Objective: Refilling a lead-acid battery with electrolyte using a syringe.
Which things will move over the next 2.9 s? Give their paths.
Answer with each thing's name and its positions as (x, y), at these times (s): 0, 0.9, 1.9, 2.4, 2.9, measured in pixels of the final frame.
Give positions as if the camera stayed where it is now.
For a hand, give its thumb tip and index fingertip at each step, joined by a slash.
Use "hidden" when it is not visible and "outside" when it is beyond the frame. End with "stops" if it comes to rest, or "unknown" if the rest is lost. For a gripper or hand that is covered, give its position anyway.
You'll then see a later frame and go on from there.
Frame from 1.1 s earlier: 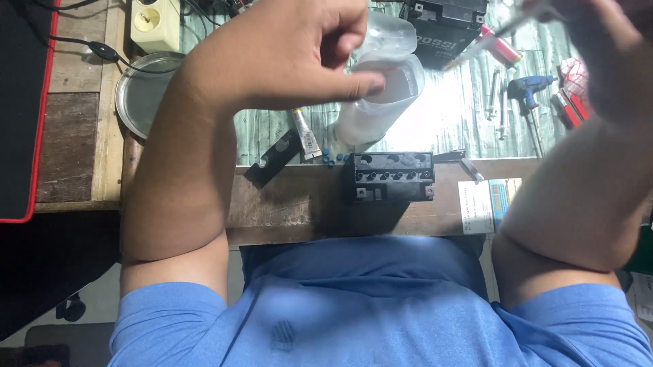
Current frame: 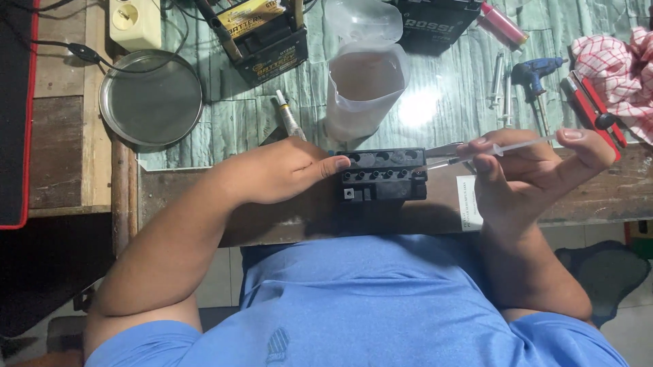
thin clear plastic syringe: (494, 151) (479, 168) (480, 169) (548, 121) outside
left hand: (345, 162)/(301, 185) (348, 156)/(307, 187) (347, 167)/(304, 190) (274, 119)/(282, 118) (412, 30)/outside
right hand: (482, 153)/(552, 147) (479, 166)/(536, 170) (488, 166)/(545, 171) (590, 107)/(633, 79) outside

